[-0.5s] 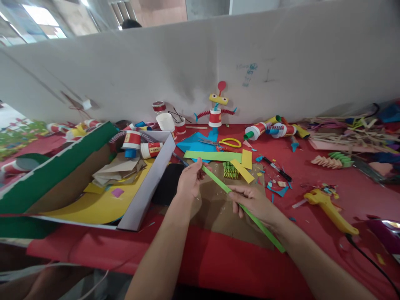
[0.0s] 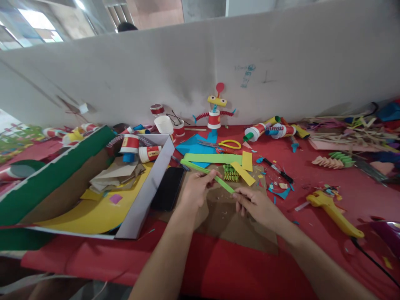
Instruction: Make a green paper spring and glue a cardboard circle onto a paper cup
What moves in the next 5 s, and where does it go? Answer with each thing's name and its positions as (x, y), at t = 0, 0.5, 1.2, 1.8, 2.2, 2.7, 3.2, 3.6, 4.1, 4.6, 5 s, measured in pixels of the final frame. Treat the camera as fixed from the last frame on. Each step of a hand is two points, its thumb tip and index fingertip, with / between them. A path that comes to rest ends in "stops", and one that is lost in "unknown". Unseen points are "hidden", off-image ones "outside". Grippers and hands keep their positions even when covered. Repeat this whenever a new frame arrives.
long narrow green paper strip: (221, 182) (203, 169) (204, 172) (211, 181) (234, 194) (233, 189) (231, 191) (230, 200) (212, 174) (196, 166) (217, 174)
left hand: (218, 170)/(218, 175) (200, 160)/(202, 164) (204, 165)/(202, 167) (184, 156)/(180, 162) (217, 167)/(214, 169) (229, 176)/(229, 178) (219, 169)/(217, 170) (191, 161)/(192, 160) (232, 179)/(230, 179) (204, 161)/(200, 162) (227, 174)/(224, 173)
right hand: (234, 194)/(235, 203) (246, 186)/(248, 194) (241, 193)/(243, 203) (244, 204)/(250, 212) (231, 198)/(229, 204) (232, 192)/(227, 197) (230, 196)/(230, 203) (229, 203)/(230, 211) (236, 192)/(239, 202) (243, 192)/(245, 202) (235, 192)/(227, 187)

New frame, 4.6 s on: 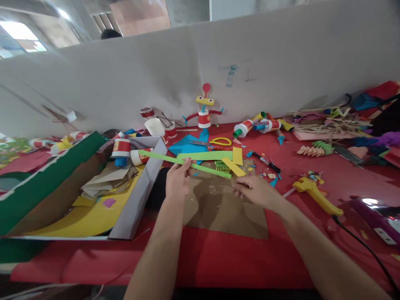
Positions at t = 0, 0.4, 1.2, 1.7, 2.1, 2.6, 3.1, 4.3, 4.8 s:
long narrow green paper strip: (186, 164) (206, 169) (211, 169) (212, 168) (209, 168) (202, 165) (195, 163) (193, 182) (206, 214)
left hand: (193, 158)/(190, 160) (216, 169)/(214, 168) (216, 168)/(214, 171) (216, 170)/(217, 164) (213, 166)/(213, 165) (208, 165)/(206, 164) (205, 165)/(199, 171) (154, 189)/(138, 183) (225, 208)/(230, 200)
right hand: (233, 185)/(236, 194) (224, 185)/(218, 182) (222, 188)/(218, 185) (224, 184)/(222, 186) (230, 178)/(230, 163) (232, 182)/(227, 171) (222, 192)/(222, 197) (244, 171)/(236, 172) (247, 194)/(238, 192)

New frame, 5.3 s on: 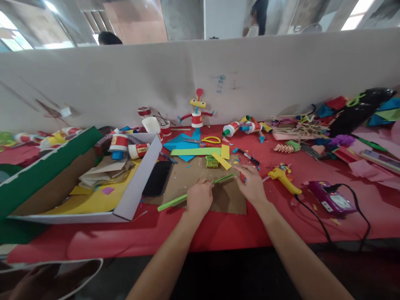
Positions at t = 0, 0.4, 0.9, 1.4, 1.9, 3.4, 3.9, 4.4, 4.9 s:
long narrow green paper strip: (198, 193) (197, 192) (197, 194) (198, 194) (196, 194) (196, 194) (197, 192) (215, 163) (207, 171)
yellow hot glue gun: (284, 180) (284, 180) (281, 177) (259, 182) (243, 182) (235, 183) (281, 176) stops
left hand: (212, 185)/(216, 181) (210, 186)/(212, 182) (211, 187)/(213, 184) (211, 186)/(213, 184) (210, 186)/(213, 185) (205, 188)/(208, 188) (207, 187)/(209, 189) (217, 165)/(218, 169) (212, 170)/(212, 176)
right hand: (237, 176)/(233, 166) (252, 174)/(247, 164) (281, 182)/(283, 176) (255, 186)/(252, 187) (241, 187)/(240, 189) (234, 190)/(232, 186) (280, 180)/(284, 174) (218, 160)/(217, 160) (232, 154)/(234, 155)

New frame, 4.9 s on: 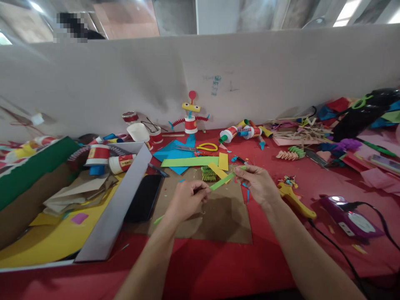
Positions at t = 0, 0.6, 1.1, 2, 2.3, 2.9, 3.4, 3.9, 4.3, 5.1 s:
long narrow green paper strip: (203, 192) (205, 192) (210, 189) (207, 199) (208, 201) (202, 202) stops
yellow hot glue gun: (295, 199) (295, 199) (295, 199) (289, 194) (289, 195) (270, 204) (233, 212) (234, 211) (237, 206) (253, 195)
left hand: (210, 190)/(210, 198) (212, 190)/(212, 198) (209, 179)/(208, 183) (199, 197)/(200, 206) (196, 205)/(202, 197) (200, 203)/(202, 200) stops
right hand: (233, 171)/(234, 170) (235, 170)/(235, 170) (211, 190)/(210, 187) (276, 186)/(276, 181) (291, 202)/(291, 194) (262, 209)/(259, 208) (230, 219)/(230, 218) (230, 218)/(229, 214) (233, 213)/(233, 208) (245, 202)/(246, 200)

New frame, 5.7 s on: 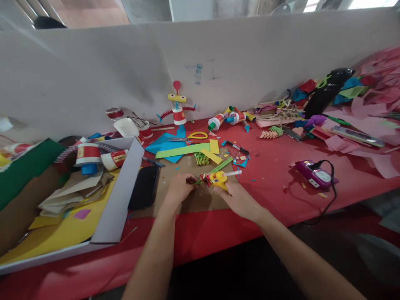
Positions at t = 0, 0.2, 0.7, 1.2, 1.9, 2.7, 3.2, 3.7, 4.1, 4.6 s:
yellow hot glue gun: (218, 179) (232, 170) (242, 164) (241, 164) (253, 163) (252, 169) (244, 172) (239, 169) (236, 166) (269, 158)
left hand: (196, 186)/(197, 182) (197, 186)/(197, 182) (197, 185)/(197, 182) (197, 185)/(196, 182) (197, 185)/(196, 182) (197, 186)/(196, 182) (197, 185)/(197, 183) (196, 186)/(197, 183) (196, 186)/(197, 183) (191, 177)/(194, 179)
right hand: (218, 185)/(220, 188) (228, 176)/(230, 177) (239, 168)/(241, 170) (237, 170)/(239, 172) (246, 165)/(250, 173) (252, 161)/(248, 169) (243, 167)/(241, 175) unknown

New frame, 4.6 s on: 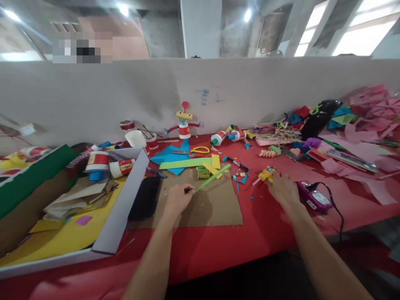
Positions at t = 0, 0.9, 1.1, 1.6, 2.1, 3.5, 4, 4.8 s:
long narrow green paper strip: (199, 188) (203, 171) (188, 164) (204, 175) (204, 185) (189, 173) (202, 186) (206, 168)
left hand: (193, 190)/(195, 192) (191, 174)/(195, 176) (181, 169)/(184, 169) (204, 176)/(208, 173) (204, 188)/(203, 188) (194, 170)/(193, 170) (201, 172)/(204, 172) (208, 173)/(208, 177)
right hand: (268, 180)/(273, 174) (230, 156)/(232, 155) (245, 149)/(246, 151) (211, 170)/(210, 173) (228, 161)/(230, 168) (198, 189)/(200, 198) (207, 186)/(197, 187) (205, 180)/(206, 183)

